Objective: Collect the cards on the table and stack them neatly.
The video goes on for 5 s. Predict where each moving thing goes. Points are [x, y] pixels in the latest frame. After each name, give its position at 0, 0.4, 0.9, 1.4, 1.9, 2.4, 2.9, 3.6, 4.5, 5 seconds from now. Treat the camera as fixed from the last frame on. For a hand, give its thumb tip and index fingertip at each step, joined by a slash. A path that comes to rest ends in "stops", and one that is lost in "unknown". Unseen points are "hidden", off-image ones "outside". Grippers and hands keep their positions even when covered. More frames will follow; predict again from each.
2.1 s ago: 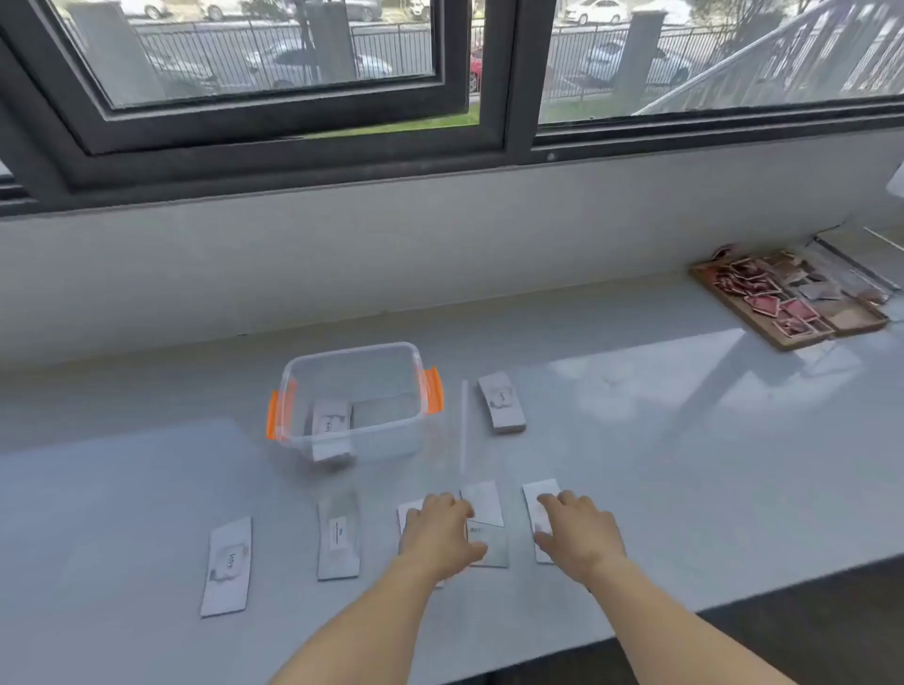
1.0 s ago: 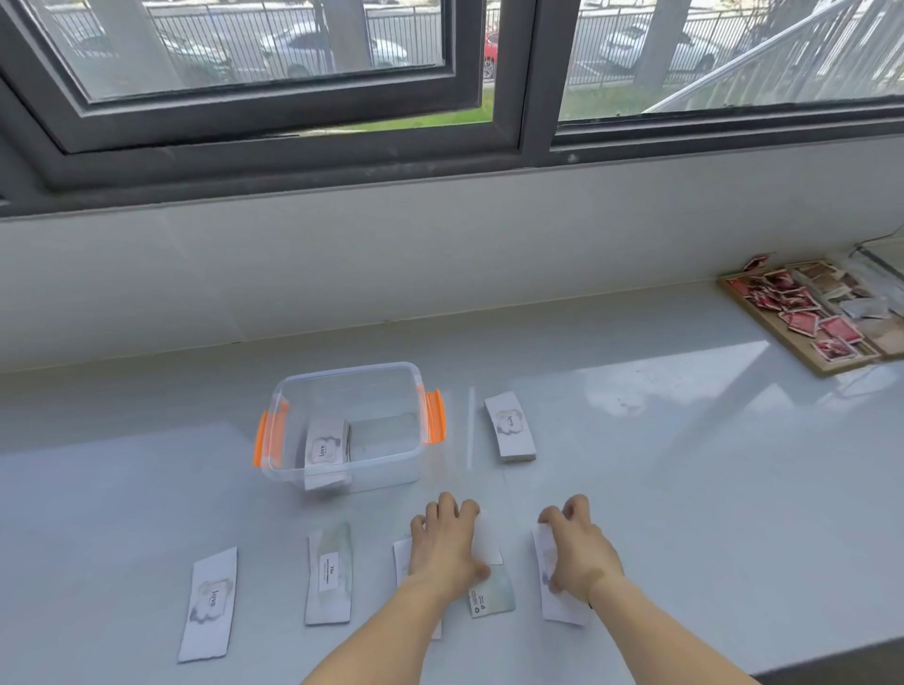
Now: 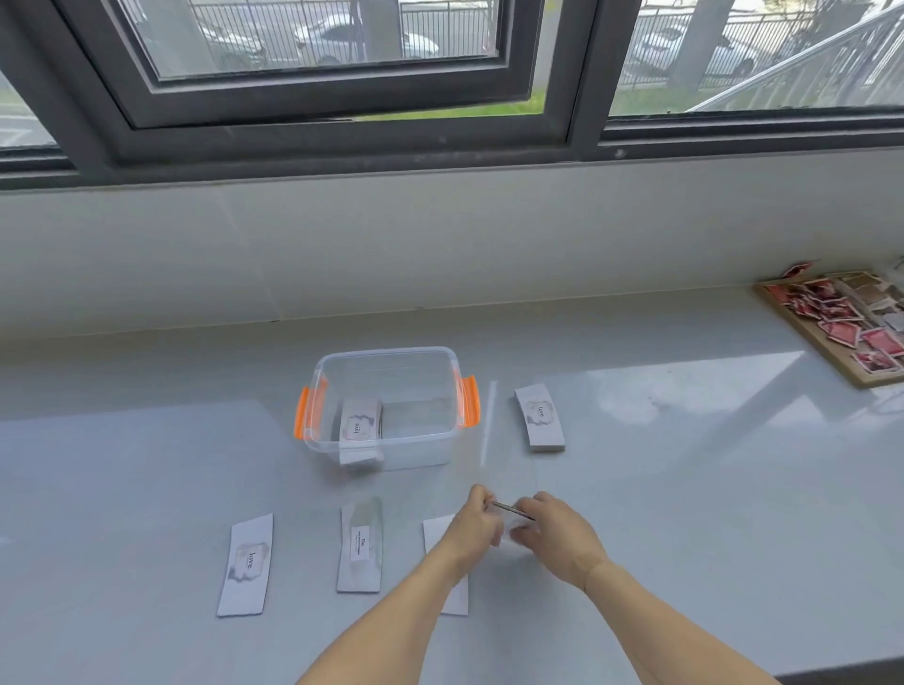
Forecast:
white printed card: [517, 517] [496, 518] [494, 519] [496, 520] [498, 526] [490, 522] [489, 521] [486, 533] [473, 529] [475, 527]
white printed card: [445, 565] [448, 562] [426, 537] [442, 481] [493, 518] hidden hidden hidden hidden hidden
gray-green labeled card: [360, 544] [360, 544] [360, 544] [360, 544] [360, 544] [360, 544] [357, 540] [437, 518] hidden hidden
left hand: [494, 534]/[496, 513] [452, 572]/[447, 506] [422, 517]/[424, 489] [417, 501]/[418, 488] [460, 533]/[489, 520] [413, 544]/[414, 494] [361, 551]/[368, 487] [400, 524]/[413, 514] [404, 538]/[415, 505] [260, 595]/[268, 502]
right hand: [516, 530]/[516, 524] [536, 533]/[516, 519] [507, 542]/[498, 510] [522, 541]/[510, 512] [520, 551]/[506, 514] [516, 535]/[506, 520] [512, 532]/[499, 510] [506, 549]/[496, 508] [498, 538]/[488, 522] [496, 535]/[487, 517]

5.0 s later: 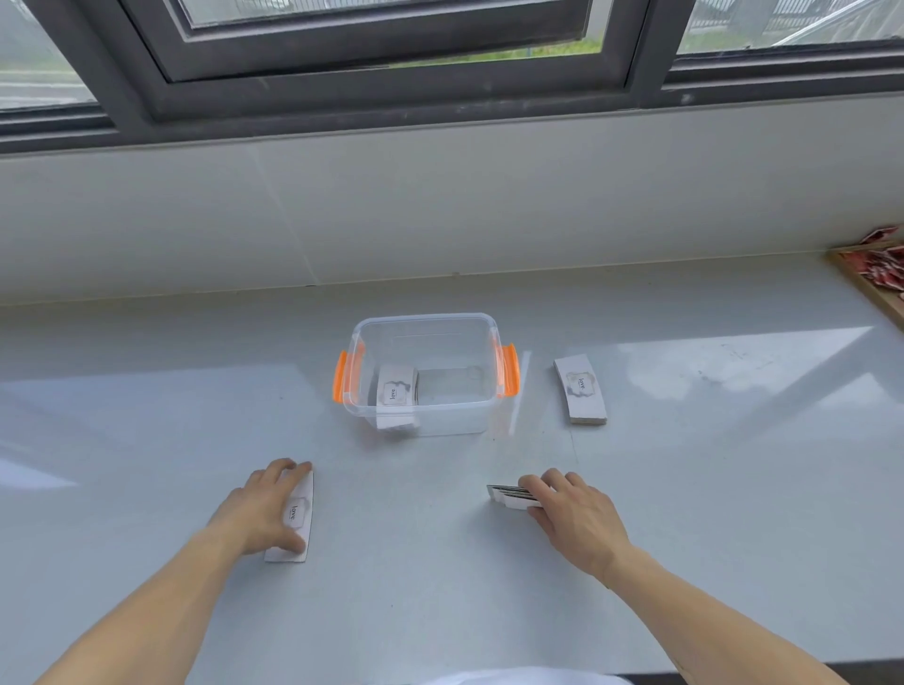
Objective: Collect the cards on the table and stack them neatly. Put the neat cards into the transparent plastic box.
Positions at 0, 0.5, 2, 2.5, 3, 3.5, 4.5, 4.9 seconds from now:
white printed card: [513, 496] [512, 498] [517, 500] [520, 486] [568, 443] hidden hidden hidden
white printed card: [294, 516] [324, 488] hidden hidden hidden hidden hidden hidden
stack of white cards: [582, 388] [582, 388] [582, 388] [582, 388] [582, 388] [586, 402] [574, 392] [580, 424]
left hand: [303, 549]/[309, 463] [317, 474]/[311, 451] [501, 506]/[508, 489] [492, 520]/[486, 471] [562, 462]/[559, 453] [576, 406]/[574, 398] [571, 389]/[568, 394] [581, 434]/[582, 426]
right hand: [534, 506]/[525, 487] [534, 509]/[525, 488] [533, 507]/[530, 491] [532, 504]/[534, 490] [564, 450]/[565, 435] [606, 401]/[597, 391] [584, 389]/[592, 391] [583, 425]/[593, 416]

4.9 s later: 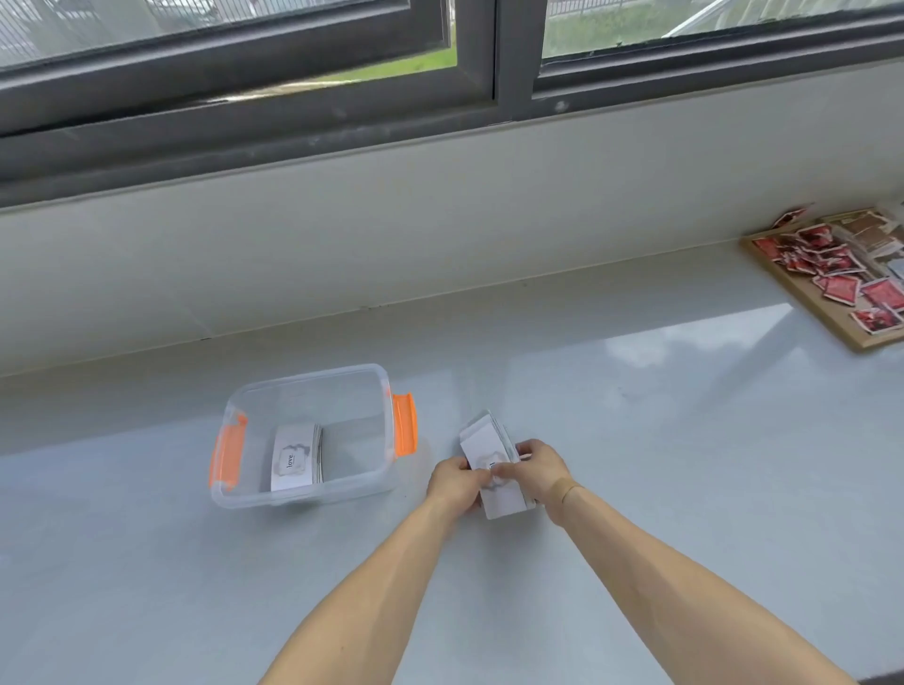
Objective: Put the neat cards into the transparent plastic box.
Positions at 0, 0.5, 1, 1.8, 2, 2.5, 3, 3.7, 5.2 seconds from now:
stack of white cards: [496, 466] [437, 541] [326, 567] [327, 577] [326, 578] [335, 572] [351, 577] [349, 574] [371, 570]
left hand: [492, 482]/[494, 472] [418, 579]/[414, 579] [310, 619]/[290, 560] [201, 591]/[204, 553] [238, 567]/[242, 542] [290, 557]/[302, 533] [325, 557]/[329, 524] [337, 590]/[340, 530] [339, 599]/[337, 551]
right hand: [494, 471]/[507, 457] [446, 564]/[445, 526] [351, 583]/[329, 553] [349, 598]/[339, 563] [348, 600]/[338, 561] [350, 596]/[341, 554] [360, 608]/[347, 570] [355, 600]/[355, 561] [392, 597]/[425, 523]

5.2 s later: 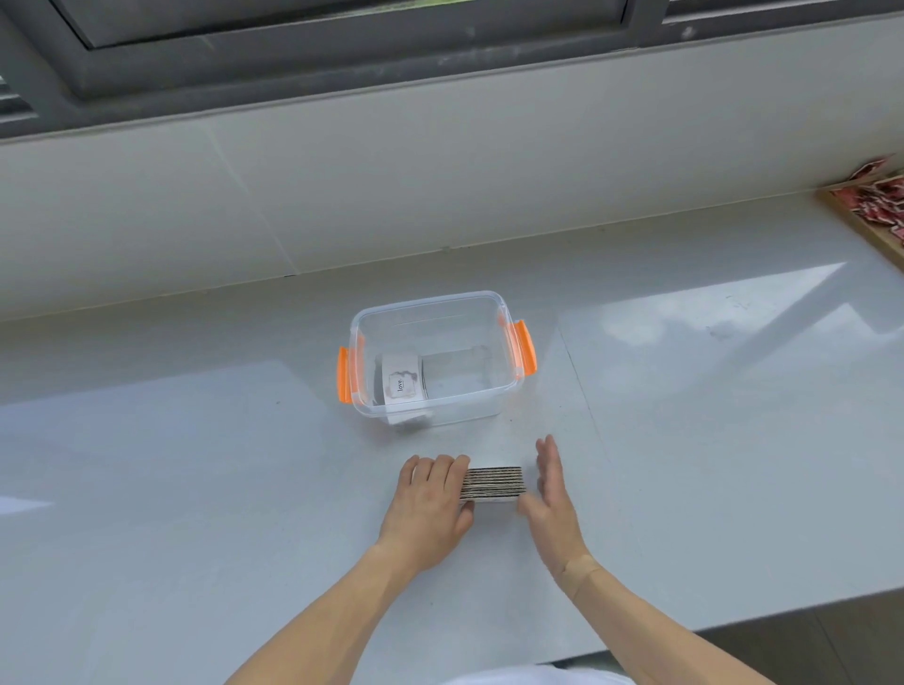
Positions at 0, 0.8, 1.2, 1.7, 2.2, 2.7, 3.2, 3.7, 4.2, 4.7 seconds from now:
stack of white cards: [489, 483] [473, 486] [472, 491] [472, 493] [465, 491] [468, 469] [463, 373] [456, 325] [462, 338] [475, 362]
left hand: [465, 506]/[458, 465] [451, 503]/[448, 474] [442, 507]/[446, 479] [440, 510]/[443, 484] [439, 509]/[442, 482] [450, 496]/[433, 456] [455, 393]/[450, 367] [454, 327]/[448, 316] [451, 337]/[448, 339] [467, 362]/[469, 364]
right hand: [519, 503]/[543, 439] [491, 501]/[485, 472] [488, 503]/[486, 476] [485, 513]/[485, 470] [473, 503]/[472, 474] [479, 489]/[480, 458] [461, 387]/[465, 368] [452, 323]/[458, 327] [488, 302]/[493, 281] [490, 301]/[484, 282]

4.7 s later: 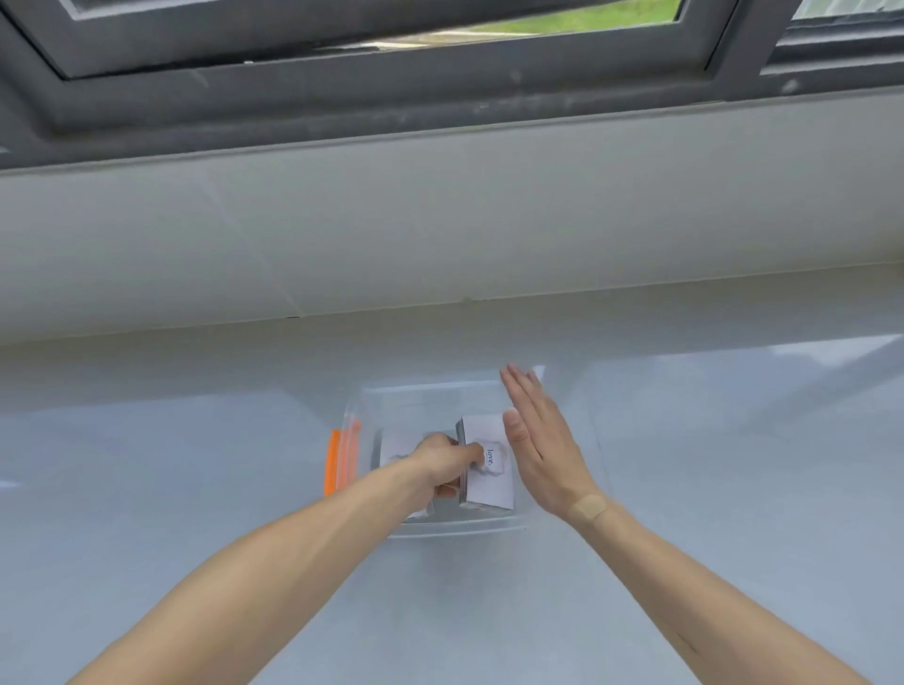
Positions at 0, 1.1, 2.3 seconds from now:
left hand: [479, 459]/[480, 461] [492, 468]/[480, 474] [497, 470]/[479, 477]

